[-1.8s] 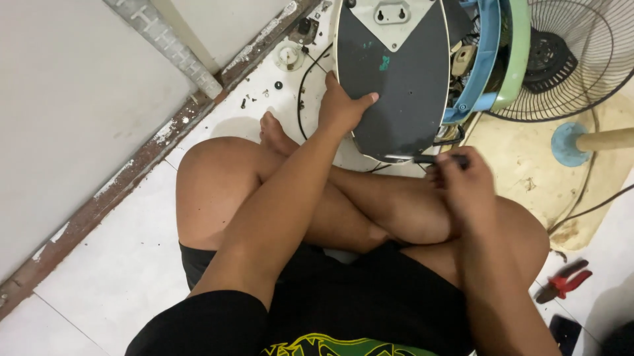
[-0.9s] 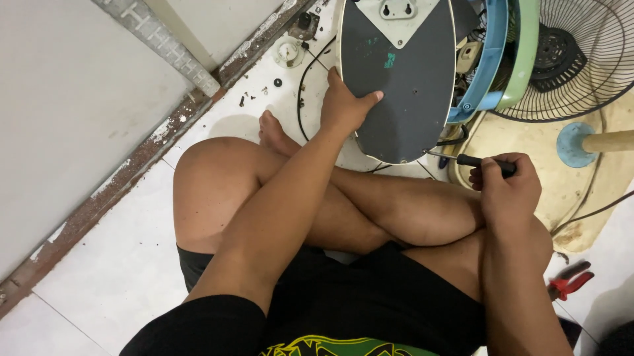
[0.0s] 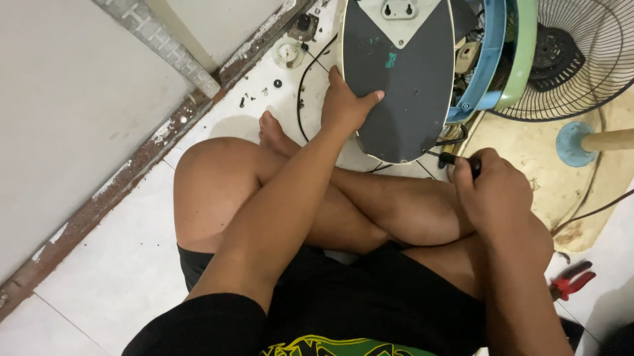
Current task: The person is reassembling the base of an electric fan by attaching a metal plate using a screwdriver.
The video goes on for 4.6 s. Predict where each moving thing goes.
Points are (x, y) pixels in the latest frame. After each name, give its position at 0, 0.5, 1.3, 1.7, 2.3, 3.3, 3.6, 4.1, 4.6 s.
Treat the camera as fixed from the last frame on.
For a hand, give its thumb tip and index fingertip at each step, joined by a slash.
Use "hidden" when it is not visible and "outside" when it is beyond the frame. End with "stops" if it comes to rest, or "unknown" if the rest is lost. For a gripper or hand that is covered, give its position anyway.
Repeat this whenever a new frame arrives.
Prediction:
black-handled screwdriver: (453, 159) (451, 161) (449, 157) (453, 155) (453, 151) (451, 153) (461, 157) (496, 100) (484, 104)
left hand: (376, 97)/(335, 68) (376, 99)/(339, 70) (376, 98)/(342, 70) (376, 99)/(338, 69) (378, 99)/(338, 69) (376, 96)/(334, 71) (371, 85)/(335, 72) (367, 71)/(333, 66) outside
right hand: (461, 163)/(479, 168) (452, 160)/(481, 173) (457, 151)/(488, 167) (460, 169)/(467, 153) (460, 156)/(469, 149) (439, 160)/(463, 155) (476, 154)/(485, 153) (532, 115)/(533, 105) (491, 110)/(507, 81)

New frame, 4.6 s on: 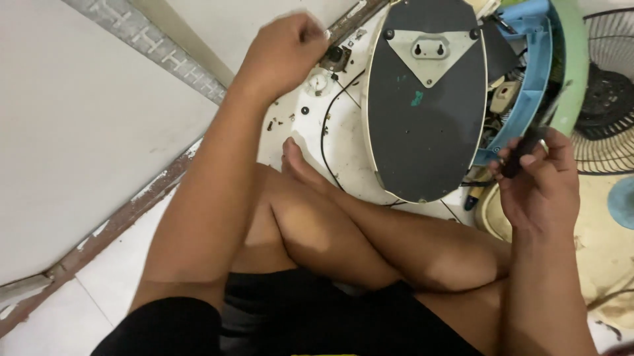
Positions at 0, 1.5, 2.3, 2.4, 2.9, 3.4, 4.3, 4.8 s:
black-handled screwdriver: (519, 154) (507, 156) (500, 150) (500, 150) (498, 148) (491, 146) (488, 145) (494, 145)
black rubber foot with screw: (305, 111) (305, 111) (346, 139) (352, 143) (384, 166) stops
left hand: (320, 46)/(315, 44) (277, 104)/(289, 103) (312, 96)/(310, 90) (320, 83)/(327, 77) (380, 165)/(387, 164) (383, 167)/(385, 168) (393, 150)/(384, 117) (340, 76)/(335, 71)
right hand: (527, 161)/(547, 132) (511, 171)/(513, 144) (504, 168)/(504, 143) (503, 168)/(504, 142) (500, 165)/(501, 142) (493, 165)/(493, 140) (493, 164)/(492, 141) (501, 163)/(499, 139)

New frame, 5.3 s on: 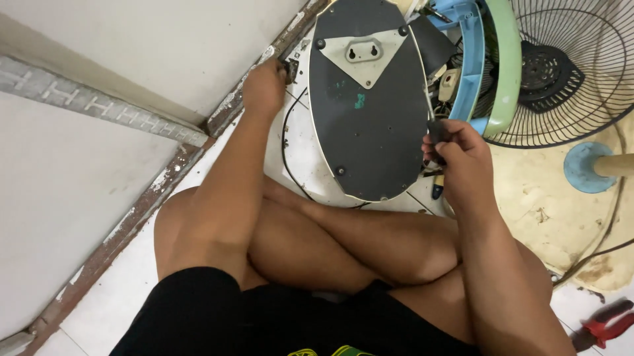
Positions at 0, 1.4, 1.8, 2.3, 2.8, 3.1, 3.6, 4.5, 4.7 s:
black-handled screwdriver: (435, 127) (477, 113) (465, 108) (383, 181) (374, 184) (370, 182) (349, 180) (362, 176) (368, 174)
left hand: (281, 74)/(280, 73) (418, 160)/(420, 152) (388, 129)/(387, 100) (337, 134)/(305, 113) stops
right hand: (444, 149)/(438, 126) (478, 131)/(478, 111) (468, 132)/(476, 116) (389, 192)/(386, 176) (385, 195)/(382, 181) (382, 191)/(378, 180) (355, 188)/(350, 165) (359, 186)/(371, 159) (370, 180)/(381, 158)

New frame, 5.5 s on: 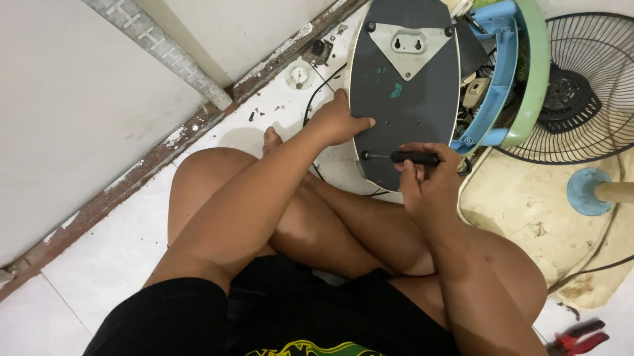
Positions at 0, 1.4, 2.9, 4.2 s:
black-handled screwdriver: (404, 156) (388, 158) stops
right hand: (407, 160)/(428, 147) (394, 165)/(397, 143) (393, 167)/(403, 145) (398, 164)/(403, 144)

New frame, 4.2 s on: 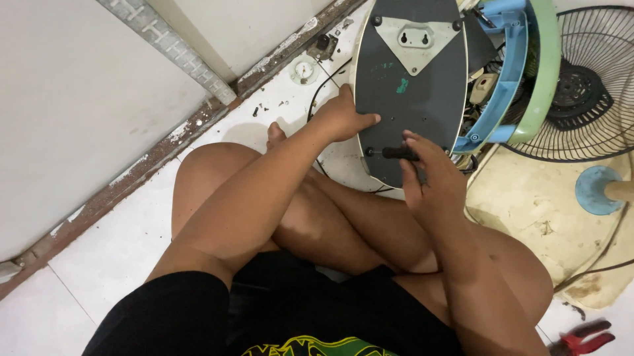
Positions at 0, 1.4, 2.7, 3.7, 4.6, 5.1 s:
black-handled screwdriver: (394, 152) (392, 152) (442, 141) (494, 149) (486, 150) (482, 150)
right hand: (402, 160)/(407, 139) (391, 158)/(403, 142) (449, 140)/(461, 131) (497, 151)/(512, 142) (484, 151)/(517, 131) (495, 147)/(523, 127)

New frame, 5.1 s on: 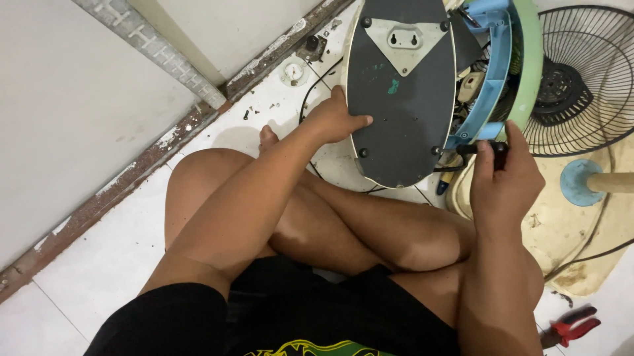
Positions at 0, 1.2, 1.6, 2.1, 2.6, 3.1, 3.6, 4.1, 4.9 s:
right hand: (484, 145)/(511, 125) (487, 151)/(500, 131) (489, 150)/(512, 127) (490, 151)/(507, 128) (478, 151)/(494, 135) (485, 156)/(497, 130) (482, 152)/(497, 138) (484, 156)/(496, 134) (481, 143)/(504, 141)

